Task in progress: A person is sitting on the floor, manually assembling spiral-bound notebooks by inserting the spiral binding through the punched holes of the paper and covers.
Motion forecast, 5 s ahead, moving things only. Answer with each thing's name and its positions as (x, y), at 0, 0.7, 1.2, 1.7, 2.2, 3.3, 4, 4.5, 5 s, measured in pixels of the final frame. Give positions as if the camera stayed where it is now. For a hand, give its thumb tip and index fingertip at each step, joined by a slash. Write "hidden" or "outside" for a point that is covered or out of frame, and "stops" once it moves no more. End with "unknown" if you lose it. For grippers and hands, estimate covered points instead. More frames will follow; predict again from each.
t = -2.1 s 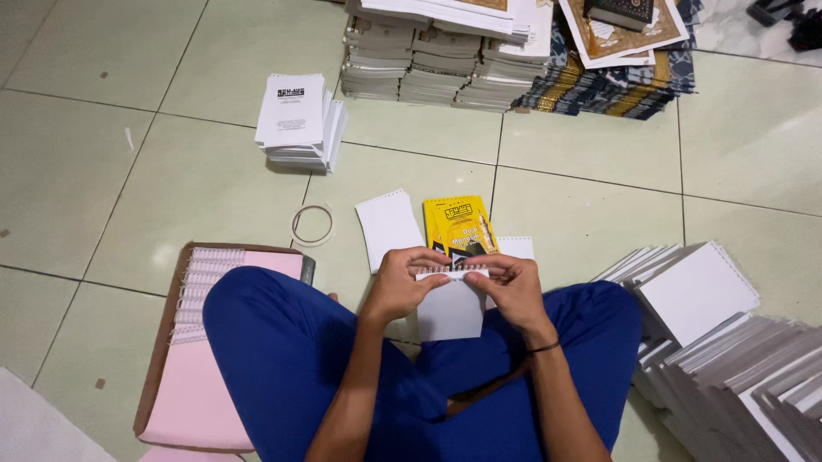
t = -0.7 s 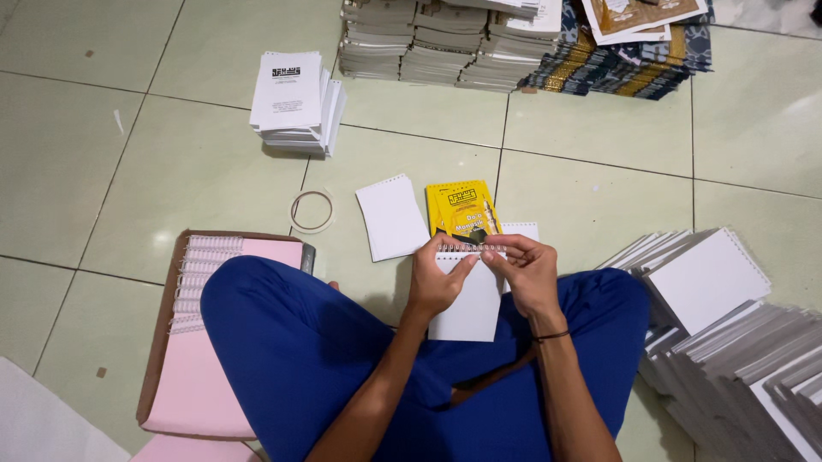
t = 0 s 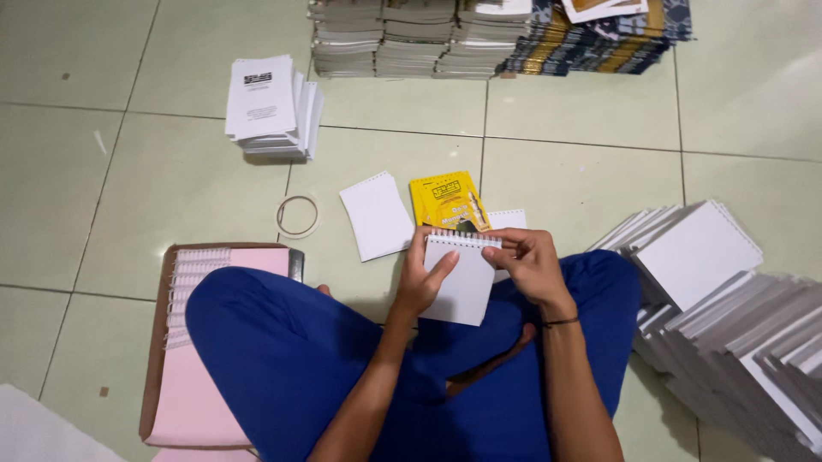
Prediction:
white spiral-bound notebook: (459, 277) (676, 211) (712, 244) (730, 247) (709, 247) stops
block of printed white pages: (261, 96) (261, 96) (261, 96) (261, 96) (261, 96) (261, 96) (245, 88) (250, 84) (262, 47)
left hand: (462, 252)/(443, 229) (683, 215)/(669, 194) (705, 241)/(695, 191) (734, 295)/(707, 206) (630, 242)/(636, 186) (214, 140)/(213, 129) (170, 137)/(158, 110) (163, 122)/(156, 106) (193, 96)/(211, 100)
right hand: (481, 250)/(480, 234) (716, 258)/(709, 223) (611, 222)/(593, 197) (532, 214)/(515, 207) (521, 209)/(516, 208) (279, 131)/(287, 111) (248, 134)/(225, 114) (282, 123)/(238, 100) (267, 61)/(233, 59)

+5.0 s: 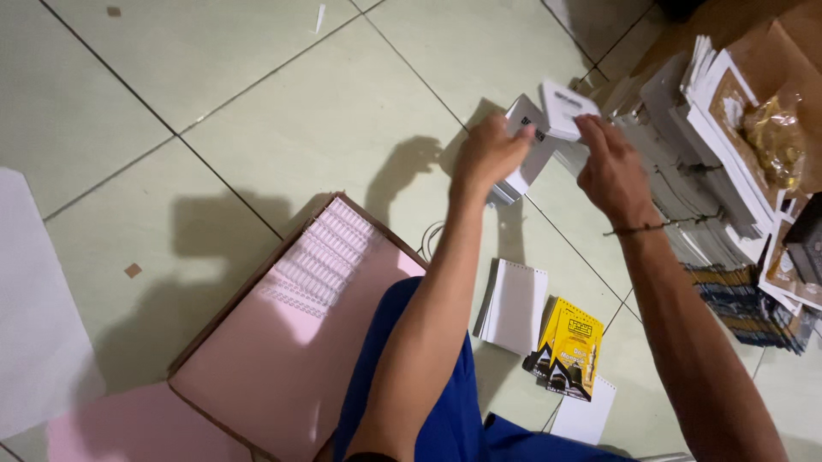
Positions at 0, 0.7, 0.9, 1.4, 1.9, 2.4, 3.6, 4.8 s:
block of printed white pages: (569, 115) (587, 326) (564, 329) (562, 334) (566, 336) (568, 340) (592, 361) (542, 297)
yellow printed cover: (572, 349) (572, 349) (572, 349) (572, 349) (572, 349) (572, 349) (572, 349) (605, 363)
left hand: (531, 131)/(513, 129) (606, 331)/(598, 301) (588, 335)/(582, 305) (611, 327)/(601, 321) (618, 331)/(609, 335) (622, 364)/(605, 338) (632, 404)/(631, 372) (579, 330)/(557, 302)
right hand: (593, 149)/(571, 123) (586, 340)/(624, 323) (566, 342)/(576, 330) (572, 347)/(597, 339) (569, 344)/(590, 340) (574, 348)/(593, 346) (618, 401)/(631, 379) (622, 387)/(617, 393)

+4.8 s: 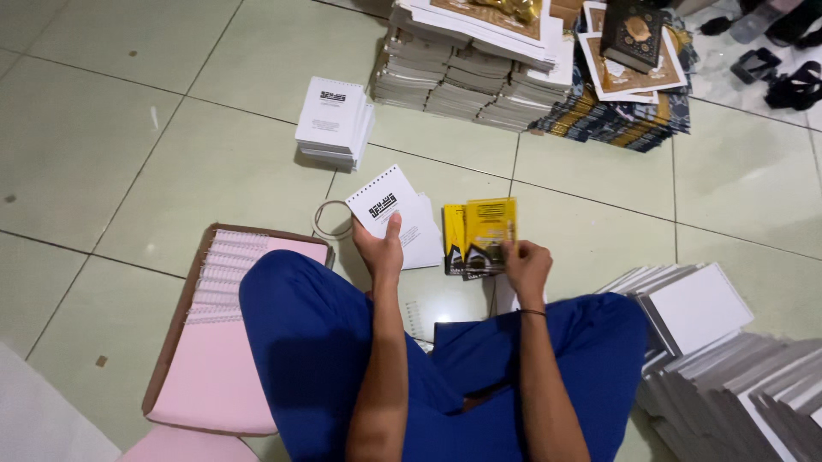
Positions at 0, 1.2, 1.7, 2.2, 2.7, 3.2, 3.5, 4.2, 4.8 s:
block of printed white pages: (389, 212) (334, 192) (330, 199) (376, 197) (438, 213) (471, 220) (490, 225) (500, 228) (497, 235)
yellow printed cover: (491, 234) (366, 181) (362, 185) (405, 193) (445, 195) hidden hidden hidden hidden
blank white punched cover: (419, 240) (419, 240) (419, 240) (493, 210) (467, 220) (475, 222) (493, 228) (503, 229) (499, 238)
left hand: (401, 216)/(378, 206) (365, 190)/(320, 194) (356, 194)/(314, 198) (394, 199)/(364, 189) (450, 206)/(419, 191) (465, 229)/(447, 202) (492, 233)/(468, 205) (492, 211)/(496, 213) (494, 244)/(486, 223)
right hand: (505, 242)/(505, 249) (429, 233)/(443, 227) (418, 238)/(433, 233) (505, 223)/(505, 236) (460, 240)/(482, 238) (474, 230)/(490, 222) (488, 233)/(507, 221) (515, 222)/(507, 223) (497, 245)/(507, 230)

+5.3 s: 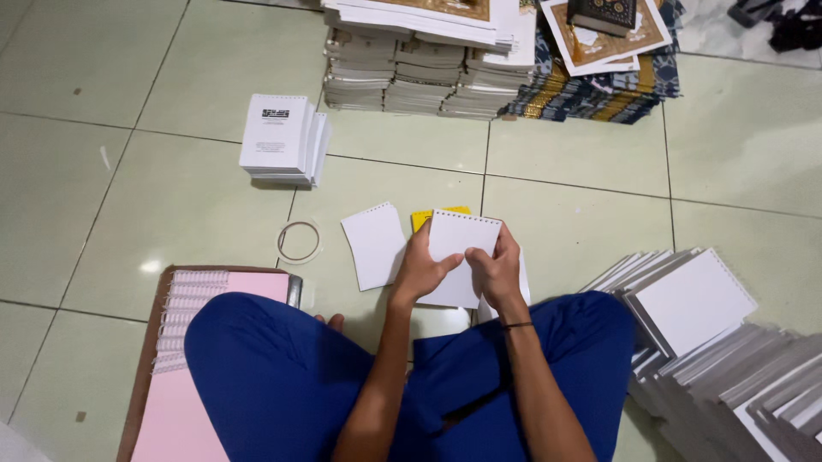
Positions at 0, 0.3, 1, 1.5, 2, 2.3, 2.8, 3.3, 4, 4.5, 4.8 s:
block of printed white pages: (460, 258) (460, 254) (355, 229) (392, 249) (431, 276) (435, 278) (436, 279) (438, 281) (433, 282) stops
blank white punched cover: (460, 258) (459, 254) (356, 229) (392, 250) (431, 277) (434, 278) (436, 280) (438, 281) (433, 282) stops
white wire spiral binding: hidden hidden hidden (460, 265) (470, 240) (467, 242) (470, 242) (469, 242) (460, 241) stops
left hand: (463, 254)/(451, 223) (461, 250)/(442, 218) (361, 222)/(325, 198) (383, 241)/(366, 210) (445, 271)/(429, 228) (451, 272)/(441, 230) (448, 273)/(444, 233) (451, 275)/(447, 236) (446, 276)/(438, 232) (439, 273)/(428, 229) (440, 273)/(424, 227)
right hand: (468, 252)/(476, 227) (466, 251)/(475, 222) (389, 323)/(393, 312) (455, 259)/(453, 250) (462, 245)/(465, 228) (457, 247)/(459, 229) (458, 246)/(462, 232) (456, 250)/(462, 238) (472, 260)/(470, 259) stops

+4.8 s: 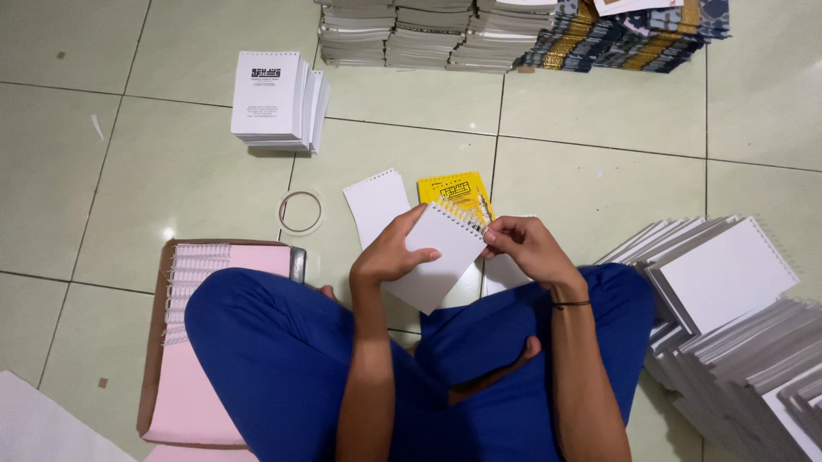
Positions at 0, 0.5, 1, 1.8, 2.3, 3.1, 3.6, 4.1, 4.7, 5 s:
block of printed white pages: (434, 258) (437, 258) (464, 278) (444, 284) (444, 279) (442, 273) (442, 273) (464, 263) (462, 278) (466, 285)
blank white punched cover: (434, 258) (437, 258) (464, 278) (444, 284) (444, 279) (442, 273) (442, 273) (459, 269) hidden hidden
white wire spiral binding: (462, 216) (468, 218) (486, 238) (469, 240) (474, 242) (471, 237) (478, 243) (487, 260) (489, 283) (484, 296)
left hand: (447, 253)/(430, 202) (449, 254)/(432, 204) (463, 279)/(465, 229) (449, 285)/(457, 241) (444, 281)/(456, 233) (446, 273)/(453, 226) (448, 273)/(454, 229) (454, 267)/(462, 239) (454, 273)/(478, 261) (451, 278)/(483, 269)
right hand: (483, 235)/(480, 239) (483, 245)/(485, 242) (479, 244)/(474, 238) (464, 244)/(457, 244) (461, 248)/(462, 233) (459, 250)/(464, 226) (461, 253)/(469, 230) (467, 271)/(478, 249) (478, 281)/(486, 276) (481, 285)/(491, 289)

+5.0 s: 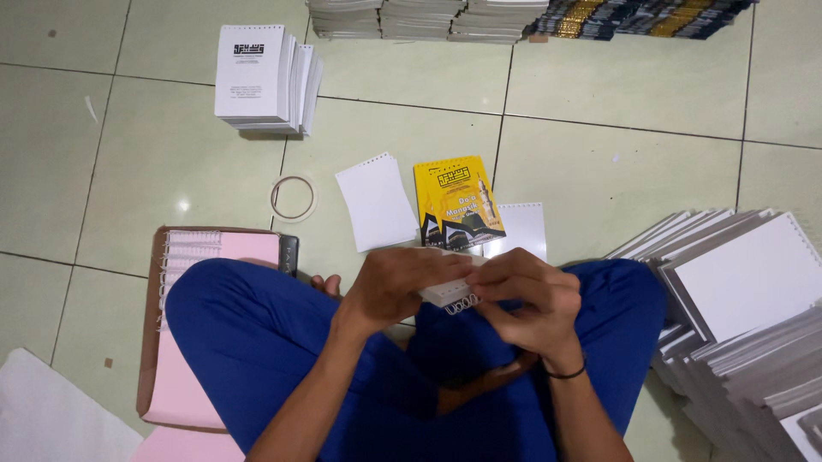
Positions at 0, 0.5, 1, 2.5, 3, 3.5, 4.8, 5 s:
block of printed white pages: (450, 287) (443, 287) (448, 284) (440, 288) (437, 282) (435, 285) (438, 266) (435, 268)
white wire spiral binding: (465, 303) (460, 302) (460, 296) (456, 302) (452, 296) (449, 300) (432, 243) (430, 251)
left hand: (438, 277)/(470, 270) (437, 275)/(466, 268) (431, 275)/(462, 266) (405, 289)/(451, 274) (400, 276)/(444, 270) (397, 278)/(441, 275) (403, 254)/(403, 244) (409, 268)/(400, 254)
right hand: (463, 291)/(473, 296) (457, 294)/(463, 296) (453, 294)/(461, 284) (472, 286)/(485, 287) (471, 277)/(483, 277) (471, 281)/(487, 285) (446, 264)/(453, 257) (445, 263)/(449, 258)

